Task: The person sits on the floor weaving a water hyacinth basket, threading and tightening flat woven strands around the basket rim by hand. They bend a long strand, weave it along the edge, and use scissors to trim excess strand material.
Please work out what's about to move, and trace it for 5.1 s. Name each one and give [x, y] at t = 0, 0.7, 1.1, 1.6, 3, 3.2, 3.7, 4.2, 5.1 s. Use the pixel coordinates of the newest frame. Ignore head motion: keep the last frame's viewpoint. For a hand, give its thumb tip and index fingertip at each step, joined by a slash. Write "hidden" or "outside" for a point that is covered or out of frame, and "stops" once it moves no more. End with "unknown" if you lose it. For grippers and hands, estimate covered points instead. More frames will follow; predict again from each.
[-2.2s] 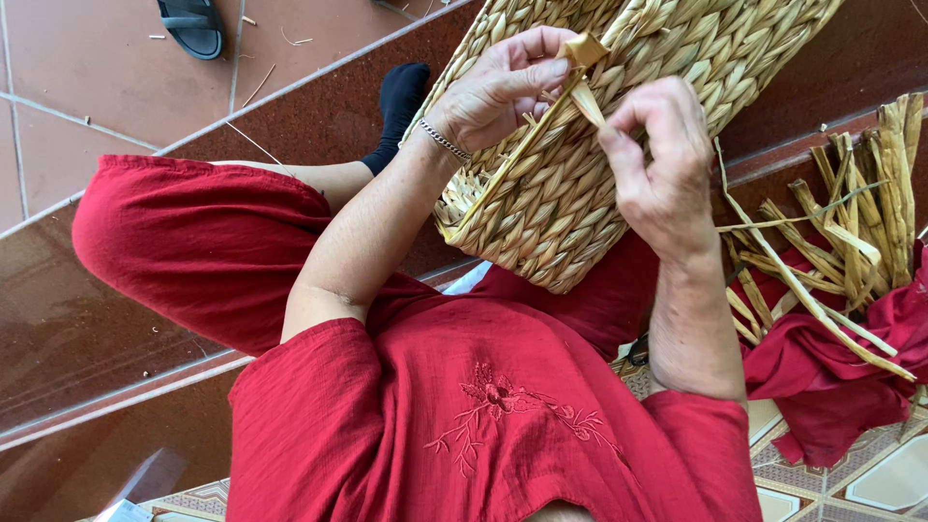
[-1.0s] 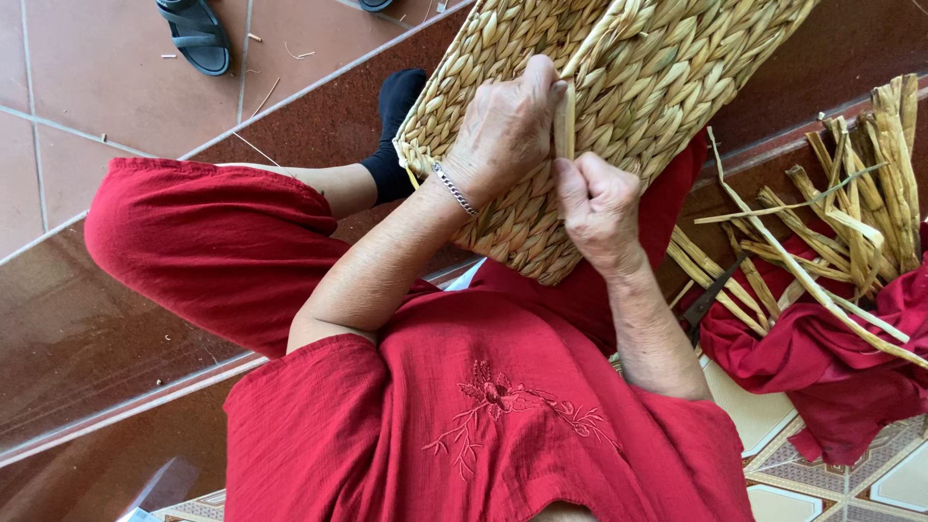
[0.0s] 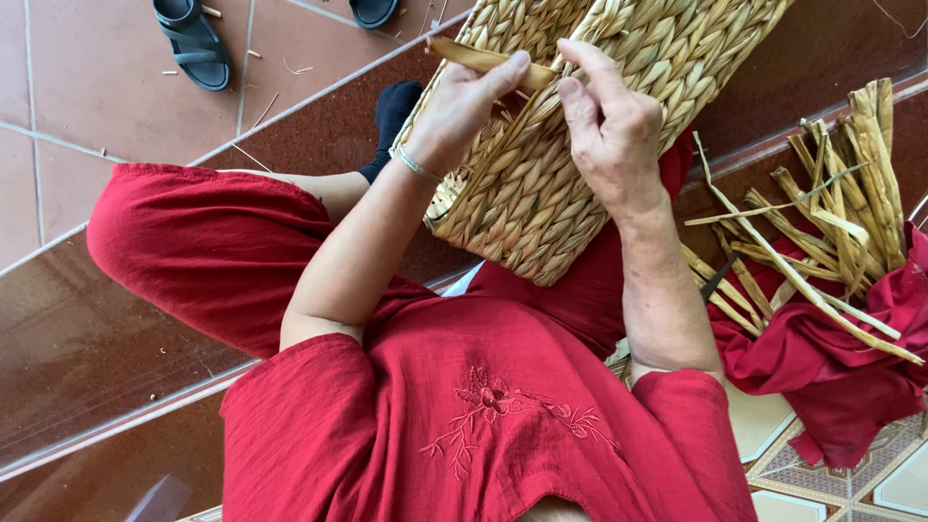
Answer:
woven water hyacinth basket: [597, 101] [594, 116] [597, 116] [596, 118] [597, 105] [601, 101] [585, 121] [584, 118] [603, 90]
flat water hyacinth strand: [493, 62] [523, 86] [519, 75] [526, 77] [578, 127] [573, 129] [555, 132] [552, 132] [512, 89]
left hand: [522, 60]/[532, 77] [494, 109]/[506, 82] [510, 73]/[512, 62] [533, 94]/[536, 62] [574, 90]/[579, 88] [570, 89]/[572, 74] [546, 115]/[535, 107] [545, 110]/[537, 100] [512, 77]/[507, 53]
right hand: [563, 78]/[562, 53] [542, 119]/[553, 93] [535, 127]/[555, 103] [539, 127]/[564, 107] [590, 160]/[593, 173] [612, 130]/[585, 157] [553, 158]/[562, 182] [547, 166]/[558, 187] [542, 92]/[546, 70]

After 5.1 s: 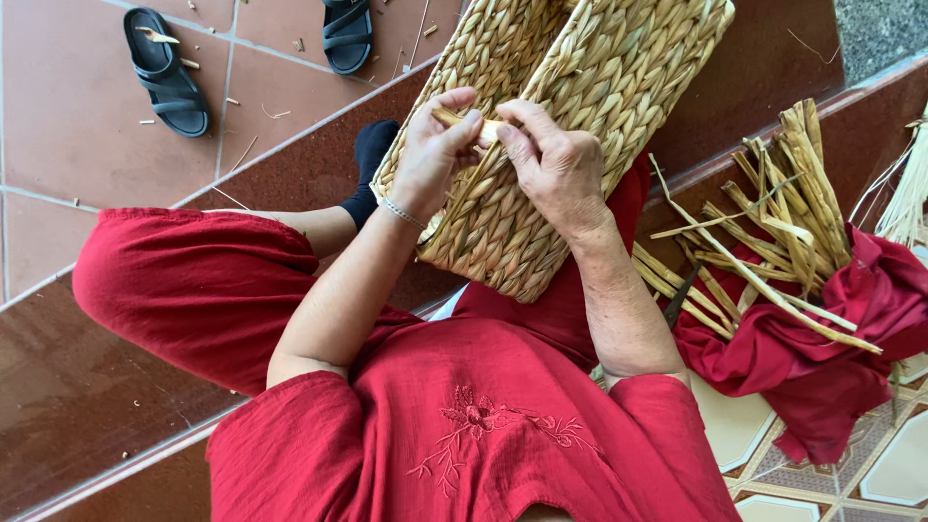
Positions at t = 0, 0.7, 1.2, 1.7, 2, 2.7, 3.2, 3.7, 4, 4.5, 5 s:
woven water hyacinth basket: [558, 123] [558, 133] [557, 141] [556, 147] [556, 145] [553, 147] [551, 140] stops
flat water hyacinth strand: [476, 126] [488, 133] [492, 125] [496, 131] [499, 133] [508, 165] [523, 173] [511, 168] [513, 163] [507, 131] [472, 120]
left hand: [474, 115]/[468, 94] [473, 137]/[481, 120] [481, 130]/[488, 112] [491, 145]/[496, 123] [499, 149]/[503, 127] [483, 145]/[498, 135] [503, 156]/[500, 145] [498, 171]/[495, 151] [499, 143]/[494, 135] [498, 142]/[490, 143] [477, 121]/[476, 134]
right hand: [503, 127]/[504, 108] [501, 170]/[506, 154] [508, 167]/[515, 159] [512, 157]/[532, 151] [511, 158]/[519, 149] [524, 178]/[531, 182] [545, 178]/[540, 182] [519, 183]/[522, 197] [516, 184]/[517, 200] [521, 128]/[514, 132] [497, 130]/[506, 120]

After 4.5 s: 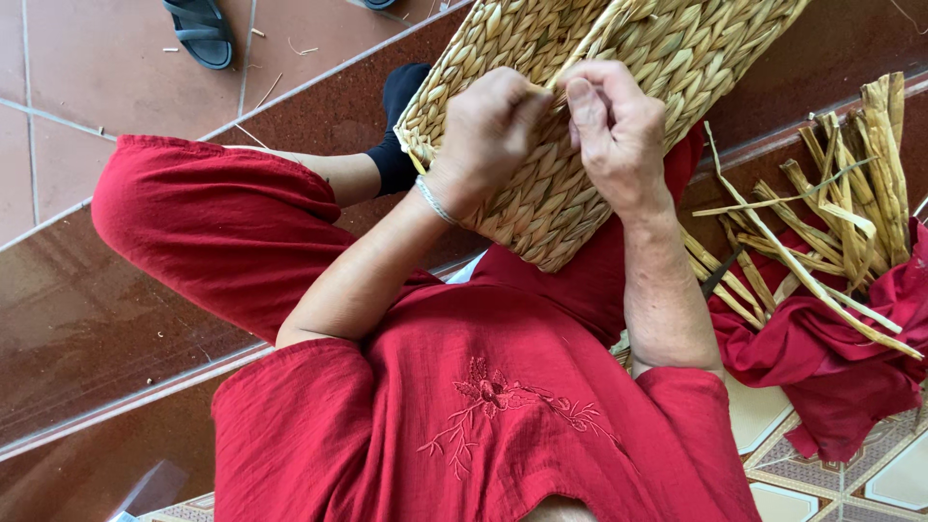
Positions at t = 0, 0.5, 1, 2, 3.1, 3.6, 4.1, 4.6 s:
woven water hyacinth basket: [602, 94] [602, 98] [602, 99] [599, 104] [600, 105] [599, 109] [591, 111] [592, 106]
flat water hyacinth strand: [551, 87] [513, 72] [536, 90] [538, 87] [537, 96] [545, 128] [536, 128] [533, 131]
left hand: [540, 99]/[531, 100] [519, 73]/[515, 89] [524, 107]/[537, 82] [526, 84]/[533, 71] [528, 99]/[534, 88] [545, 103]/[538, 101] [532, 121]/[527, 103] [527, 121]/[536, 84]
right hand: [568, 85]/[559, 88] [541, 85]/[552, 74] [557, 86]/[556, 57] [548, 110]/[552, 60] [543, 117]/[549, 117] [565, 137]/[568, 141] [537, 137]/[541, 160] [531, 143]/[535, 162]

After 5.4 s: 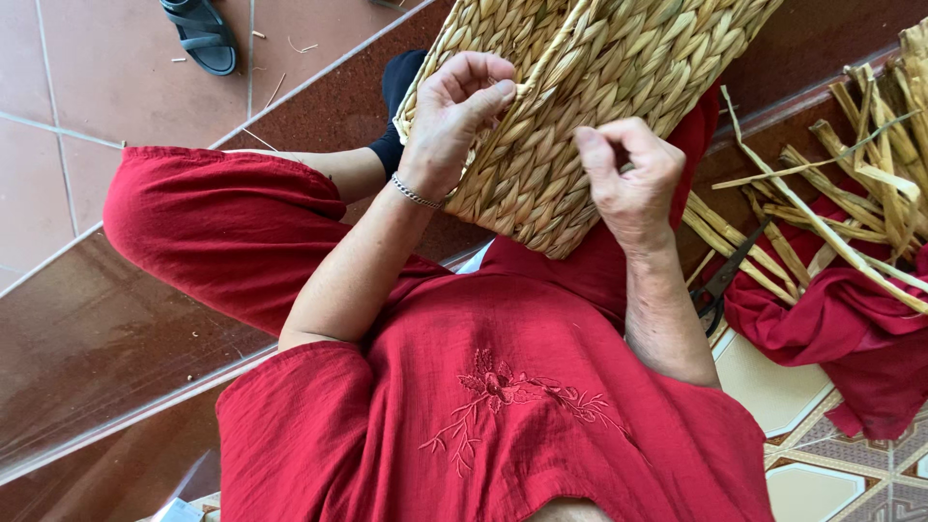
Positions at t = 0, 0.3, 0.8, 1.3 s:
woven water hyacinth basket: [587, 90] [568, 107] [531, 118] [512, 55]
left hand: [507, 86]/[507, 73] [493, 99]/[497, 95] [436, 105]/[430, 110] [411, 76]/[409, 72]
right hand: [582, 128]/[592, 146] [586, 182]/[591, 193] [533, 228]/[574, 203] [671, 187]/[683, 181]

